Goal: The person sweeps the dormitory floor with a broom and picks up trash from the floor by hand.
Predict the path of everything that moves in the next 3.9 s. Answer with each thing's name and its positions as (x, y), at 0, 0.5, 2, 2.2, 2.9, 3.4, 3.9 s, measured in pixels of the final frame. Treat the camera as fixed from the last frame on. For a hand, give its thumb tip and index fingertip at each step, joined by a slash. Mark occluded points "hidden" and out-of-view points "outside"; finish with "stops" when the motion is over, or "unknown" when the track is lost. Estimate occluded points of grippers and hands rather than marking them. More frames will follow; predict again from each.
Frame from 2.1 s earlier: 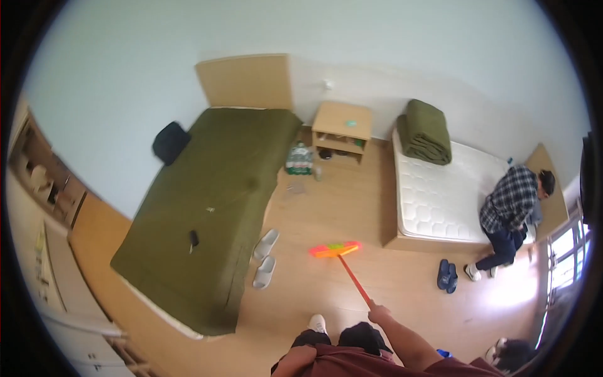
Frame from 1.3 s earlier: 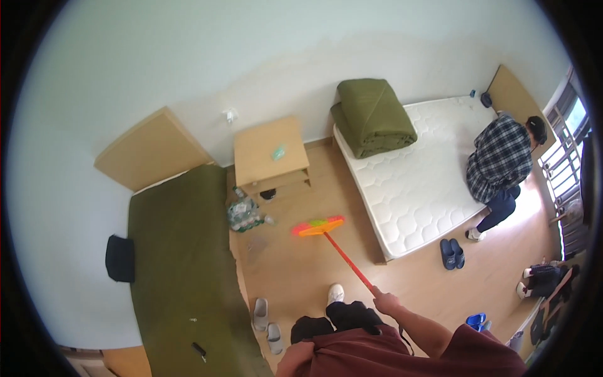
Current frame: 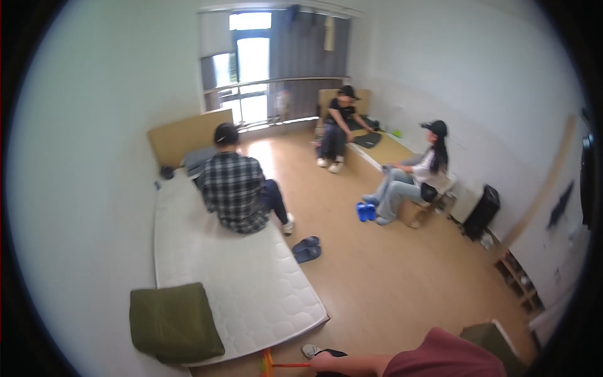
orange broom with pink and green bristles: (282, 366) (385, 345) (486, 275) (488, 276) (515, 245) (526, 230) hidden
left hand: outside outside (466, 254)/(463, 254) (473, 252)/(470, 253) (511, 246)/(507, 251) (505, 237)/(505, 238) (502, 230)/(500, 233)
right hand: (319, 366)/(321, 366) outside (482, 300)/(480, 302) (484, 297)/(482, 301) (509, 258)/(507, 260) (517, 231)/(515, 233) (516, 231)/(515, 232)

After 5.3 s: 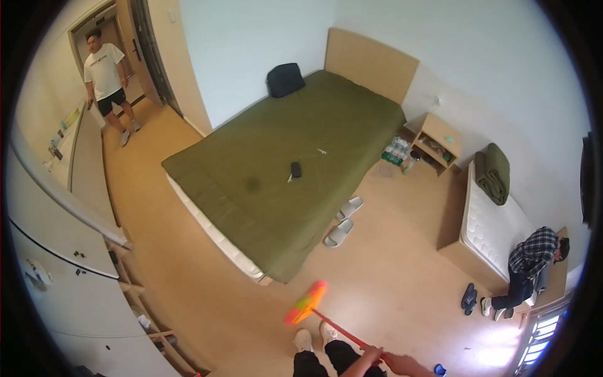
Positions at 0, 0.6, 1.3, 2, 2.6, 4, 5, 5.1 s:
orange broom with pink and green bristles: (323, 318) (394, 271) (436, 238) (455, 208) (419, 323) hidden (401, 281) (404, 284)
left hand: (383, 347)/(376, 352) (375, 329)/(370, 323) (426, 286)/(423, 272) (427, 220)/(428, 214) (401, 259)/(396, 262) (426, 231)/(421, 235) (425, 227)/(419, 240) (421, 229)/(419, 244)
right hand: (387, 364)/(386, 356) (369, 339)/(375, 334) (440, 277)/(440, 277) (446, 213)/(446, 217) (423, 247)/(418, 250) (447, 228)/(436, 231) (448, 218)/(443, 220) (448, 219)/(443, 222)

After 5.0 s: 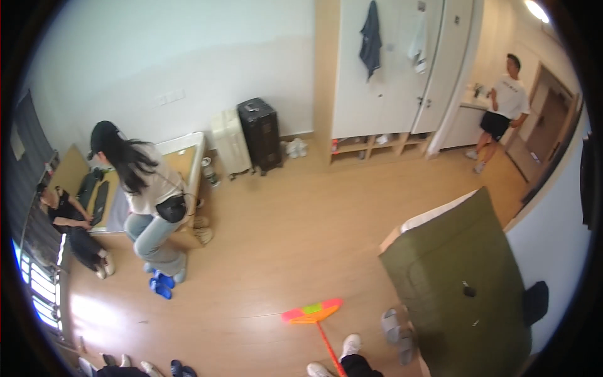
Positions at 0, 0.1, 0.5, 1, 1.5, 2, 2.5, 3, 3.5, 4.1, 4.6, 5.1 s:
orange broom with pink and green bristles: (323, 335) (316, 336) (312, 317) (310, 238) (302, 202) (289, 145) (297, 160) (285, 149) (253, 149) (227, 144) (232, 173) (254, 217)
left hand: outside outside outside/(332, 367) (335, 297)/(316, 286) (334, 240)/(322, 239) (313, 171)/(302, 168) (340, 168)/(323, 175) (328, 149)/(319, 157) (270, 174)/(268, 182) (267, 180)/(268, 183) (252, 157)/(254, 164) (269, 158)/(271, 163)
right hand: outside outside outside (340, 296)/(344, 289) (337, 233)/(339, 233) (311, 161)/(311, 164) (342, 156)/(340, 157) (332, 133)/(326, 135) (293, 123)/(288, 125) (229, 112)/(228, 115) (220, 139)/(220, 144) (229, 187)/(229, 194)

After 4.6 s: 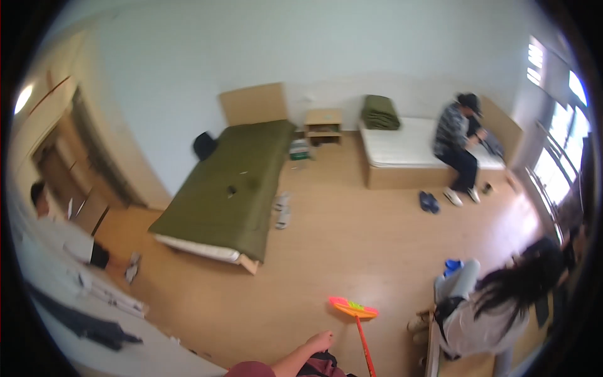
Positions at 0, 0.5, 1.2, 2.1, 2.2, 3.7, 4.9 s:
orange broom with pink and green bristles: (362, 334) (345, 287) (340, 218) (314, 142) (315, 140) (345, 102) (336, 130)
left hand: (333, 340)/(332, 336) (313, 317)/(313, 315) (282, 232)/(283, 233) (325, 155)/(327, 159) (324, 152)/(327, 156) (340, 106)/(342, 110) (323, 132)/(320, 134)
right hand: outside (368, 318)/(369, 317) (346, 254)/(350, 255) (322, 153)/(324, 156) (322, 150)/(324, 154) (339, 108)/(343, 110) (319, 127)/(319, 129)

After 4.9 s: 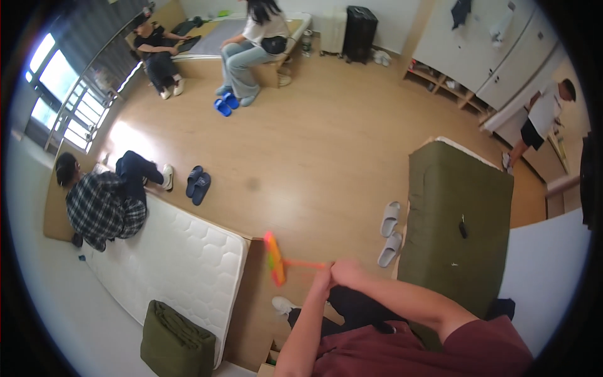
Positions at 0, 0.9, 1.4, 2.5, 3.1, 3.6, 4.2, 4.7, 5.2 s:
orange broom with pink and green bristles: (296, 264) (287, 170) (288, 168) (252, 116) (188, 103) (162, 94) (139, 95) (117, 105) (103, 116)
left hand: (331, 264)/(337, 266) (342, 209)/(333, 207) (348, 195)/(333, 200) (294, 112)/(292, 118) (211, 81)/(218, 87) (181, 80)/(187, 83) (152, 79)/(158, 81) (124, 89)/(129, 89) (111, 103)/(114, 105)
right hand: (338, 278)/(339, 276) (340, 219)/(344, 222) (343, 202)/(348, 205) (297, 115)/(300, 118) (219, 100)/(226, 106) (183, 88)/(188, 90) (154, 86)/(161, 88) (128, 95)/(135, 97) (113, 108)/(117, 108)

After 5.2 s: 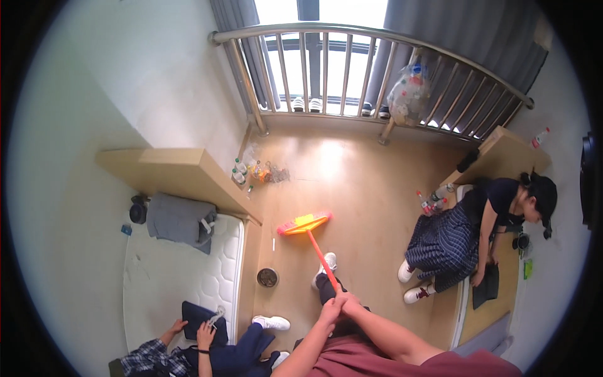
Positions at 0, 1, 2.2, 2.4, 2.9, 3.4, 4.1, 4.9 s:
orange broom with pink and green bristles: (316, 246) (333, 155) (378, 106) (391, 107) (429, 117) (425, 125) (359, 147) (329, 245)
left hand: (343, 297)/(343, 298) (332, 188)/(332, 190) (367, 130)/(363, 136) (380, 123)/(377, 129) (429, 125)/(425, 133) (403, 123)/(406, 131) (338, 130)/(336, 145) (398, 177)/(397, 179)
right hand: (336, 292)/(340, 295) (364, 204)/(366, 196) (388, 134)/(389, 131) (400, 133)/(400, 133) (429, 131)/(430, 135) (402, 121)/(401, 126) (346, 121)/(343, 125) (303, 171)/(302, 171)

